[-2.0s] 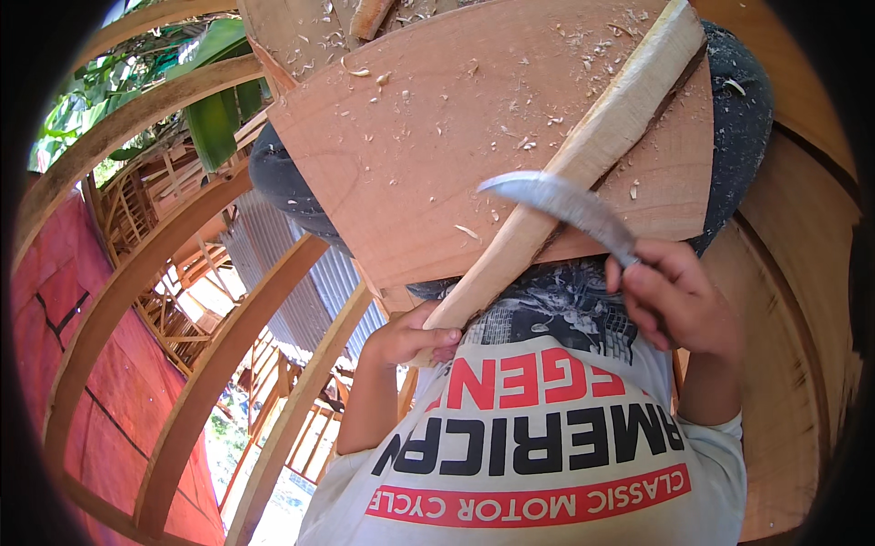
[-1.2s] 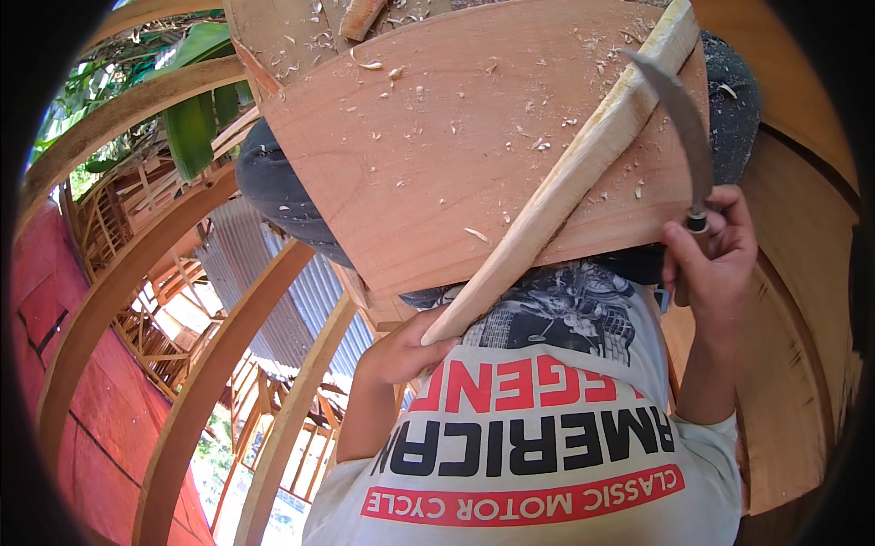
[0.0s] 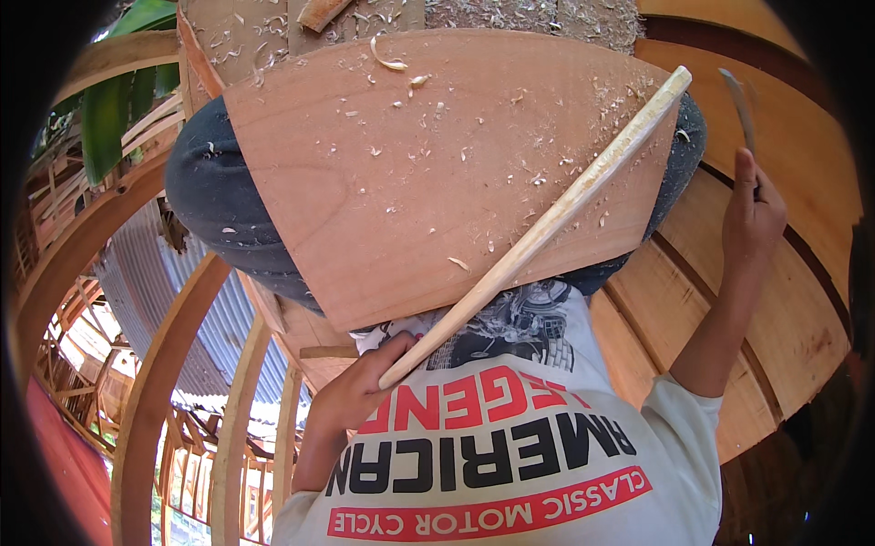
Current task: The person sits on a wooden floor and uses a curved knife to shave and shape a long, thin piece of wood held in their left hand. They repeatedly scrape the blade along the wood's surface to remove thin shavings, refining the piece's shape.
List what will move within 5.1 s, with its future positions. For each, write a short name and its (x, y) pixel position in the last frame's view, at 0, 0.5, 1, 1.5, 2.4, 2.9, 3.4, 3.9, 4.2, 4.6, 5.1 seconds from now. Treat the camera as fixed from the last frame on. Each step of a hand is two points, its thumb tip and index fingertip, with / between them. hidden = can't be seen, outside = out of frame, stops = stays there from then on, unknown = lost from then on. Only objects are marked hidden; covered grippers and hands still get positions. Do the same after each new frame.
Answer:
curved knife: (746, 130) (599, 137) (707, 50) (579, 102) (674, 58) (711, 79) (742, 112) (754, 152) (755, 161) (710, 166) (650, 162)
long wooden slat with a bark edge: (547, 228) (515, 202) (513, 197) (508, 192) (521, 155) (652, 58) (741, 30) (791, 98) (767, 87) hidden (755, 77)
left hand: (420, 385)/(422, 347) (407, 358)/(418, 339) (407, 369)/(422, 344) (407, 358)/(421, 331) (421, 343)/(374, 309) (527, 256)/(466, 217) (559, 206)/(512, 121) (635, 259)/(594, 175) (605, 266)/(586, 191) (599, 281)/(571, 182) (590, 332)/(585, 227)
right hand: (712, 146)/(723, 195) (587, 165)/(646, 177) (707, 98)/(733, 151) (613, 93)/(662, 110) (650, 77)/(627, 92) (657, 90)/(648, 86) (686, 125)/(684, 80) (695, 166)/(701, 110) (707, 177)/(692, 110) (725, 210)/(631, 202) (659, 209)/(653, 158)

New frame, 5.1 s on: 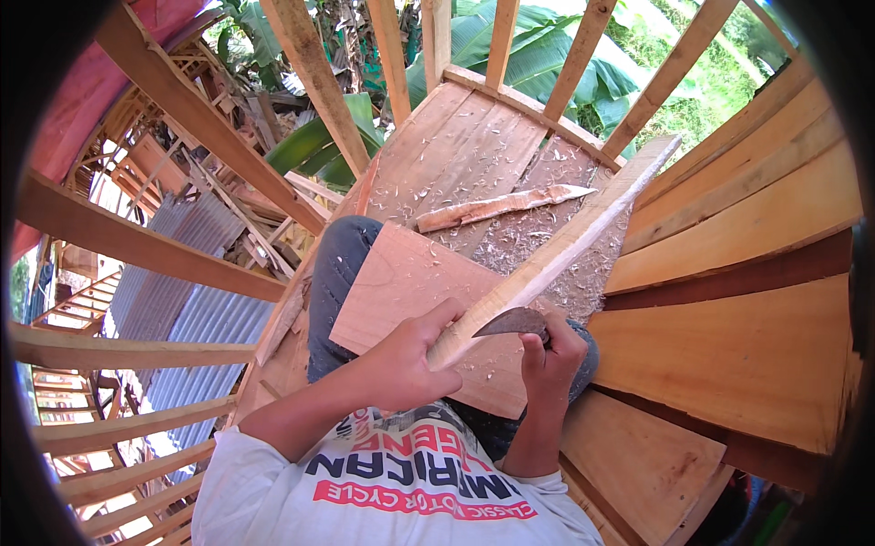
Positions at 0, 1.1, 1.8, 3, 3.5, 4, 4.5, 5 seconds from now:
curved knife: (524, 322) (550, 295) (494, 322) (611, 282) (555, 286) (558, 285) (609, 324) (583, 326)
long wooden slat with a bark edge: (558, 254) (472, 261) (497, 271) (511, 324) (493, 293) (538, 281) (589, 326) (569, 320)
left hand: (454, 372)/(471, 323) (384, 397)/(398, 362) (399, 395)/(416, 353) (423, 402)/(445, 384) (428, 369)/(445, 359) (455, 381)/(470, 357) (459, 335)/(462, 281) (519, 263)/(529, 212)
right hand: (513, 330)/(538, 337) (544, 306)/(541, 334) (485, 328)/(519, 336) (594, 291)/(591, 329) (544, 299)/(560, 335) (544, 309)/(525, 301) (573, 349)/(556, 345) (549, 354)/(539, 355)

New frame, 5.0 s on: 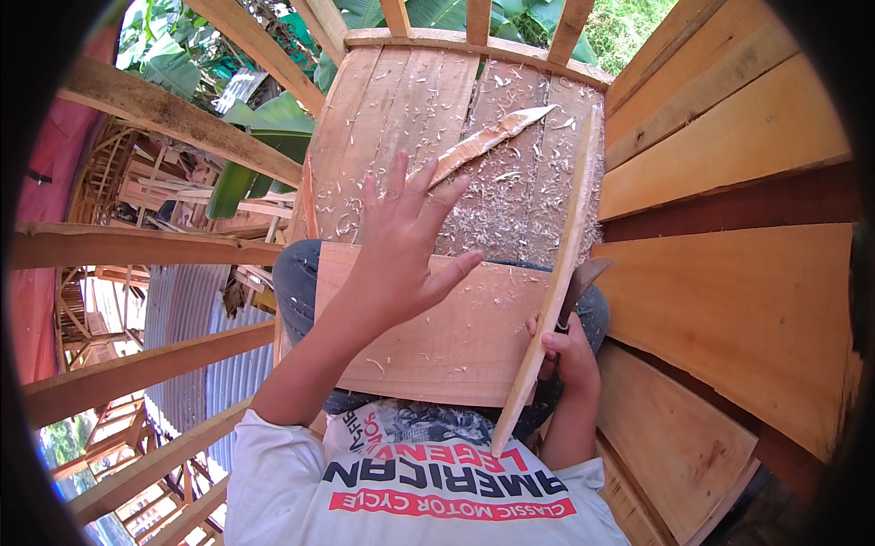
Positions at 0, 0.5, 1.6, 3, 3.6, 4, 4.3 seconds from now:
curved knife: (576, 289) (581, 284) (551, 308) (492, 304) (447, 307) (473, 261) (554, 154)
long wooden slat with a bark edge: (558, 287) (551, 290) (494, 225) (459, 227) (435, 208) (428, 206) (444, 214)
left hand: (471, 250)/(463, 184) (419, 314)/(414, 268) (438, 377)/(453, 338) (420, 397)/(428, 355) (404, 380)/(405, 346) (408, 380)/(409, 344) (406, 412)/(407, 373)
right hand: (542, 337)/(534, 333) (539, 338)/(518, 317) (493, 321)/(508, 354) (514, 294)/(523, 301) (475, 288)/(490, 305) (502, 239)/(511, 254) (543, 194)/(552, 209)

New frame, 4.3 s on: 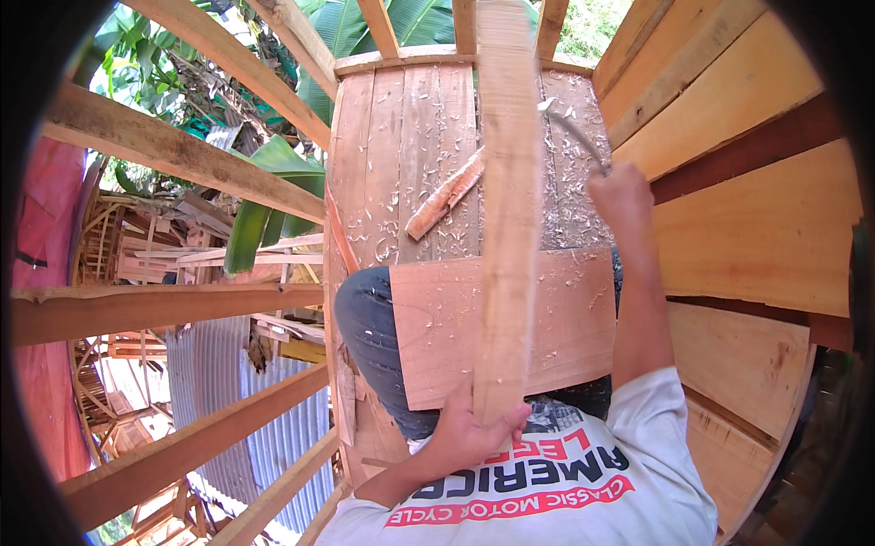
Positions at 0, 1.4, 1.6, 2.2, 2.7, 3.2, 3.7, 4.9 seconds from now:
curved knife: (584, 142) (632, 227) (606, 254) (549, 282) (548, 267) (555, 186) (607, 233) (613, 166)
long wooden slat with a bark edge: (511, 212) (601, 221) (577, 206) (561, 214) (547, 213) (511, 213) (564, 228) (562, 233)
left hand: (522, 406)/(509, 371) (533, 404)/(530, 360) (537, 397)/(537, 355) (536, 366)/(534, 327) (531, 372)/(526, 332) (522, 387)/(515, 347) (544, 399)/(555, 354) (535, 424)/(544, 386)
right hand: (583, 179)/(591, 191) (581, 248)/(571, 262) (562, 274)/(560, 266) (575, 277)/(586, 282) (574, 256)/(581, 260) (573, 217)/(578, 216) (600, 245)/(602, 263) (605, 201)/(608, 213)

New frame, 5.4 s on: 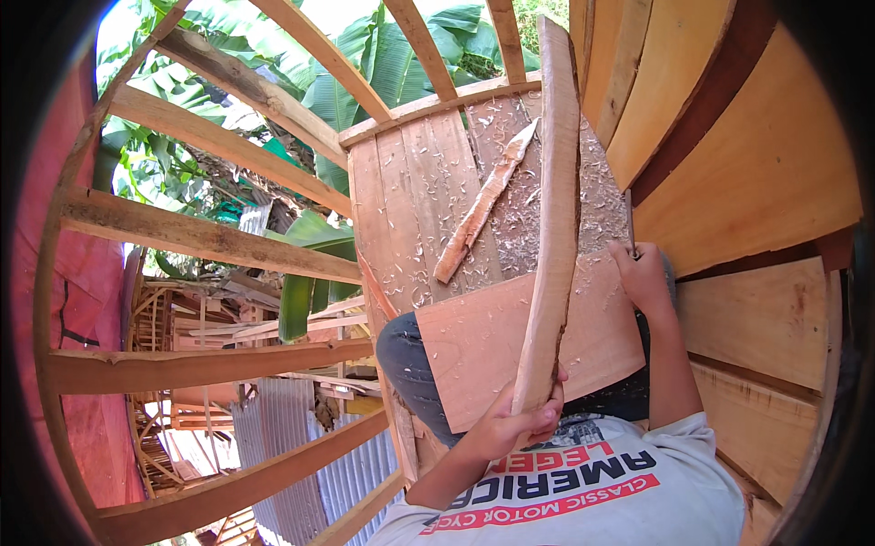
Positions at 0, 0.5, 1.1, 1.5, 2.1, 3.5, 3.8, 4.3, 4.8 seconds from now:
curved knife: (630, 228) (563, 257) (638, 218) (624, 250) (658, 284) (677, 220) (593, 296) (562, 313) (598, 283)
long wooden slat with a bark edge: (558, 225) (550, 229) (600, 237) (524, 226) (420, 260) (539, 331) (507, 307) (520, 294) (528, 301)
left hand: (557, 414)/(563, 374) (559, 405)/(562, 368) (569, 428)/(582, 385) (566, 387)/(572, 342) (591, 313)/(547, 264) (490, 401)/(468, 377) (512, 388)/(484, 367) (534, 382)/(501, 362) (536, 391)/(506, 368)
right hand: (613, 247)/(623, 264) (591, 242)/(597, 244) (625, 226)/(631, 248) (589, 267)/(606, 294) (657, 287)/(634, 316) (643, 220)/(656, 241) (586, 302)/(601, 316) (582, 298)/(589, 297) (609, 276)/(621, 287)

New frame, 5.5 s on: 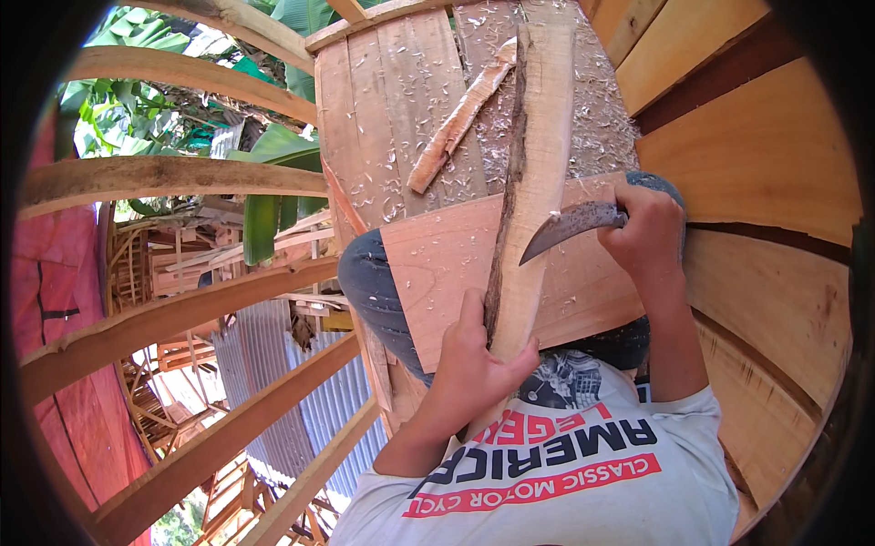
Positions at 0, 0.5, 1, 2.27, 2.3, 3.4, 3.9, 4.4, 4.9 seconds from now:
curved knife: (577, 220) (710, 133) (556, 223) (550, 299) (549, 299) (534, 322) (535, 320) (535, 308) (541, 290)
long wooden slat with a bark edge: (528, 218) (551, 250) (502, 216) (522, 305) (522, 306) (521, 302) (521, 299) (518, 295) (521, 292)
left hand: (534, 344)/(504, 306) (532, 364)/(505, 327) (495, 331)/(474, 294) (495, 407)/(476, 379) (495, 407)/(476, 379) (495, 405)/(477, 377) (495, 403)/(481, 371) stops
right hand: (606, 208)/(611, 208) (691, 150)/(697, 173) (561, 241)/(579, 240) (550, 315)/(592, 313) (546, 321)/(589, 317) (543, 327)/(584, 324) (536, 339)/(577, 328) (530, 331)/(573, 317) (545, 305)/(586, 300)

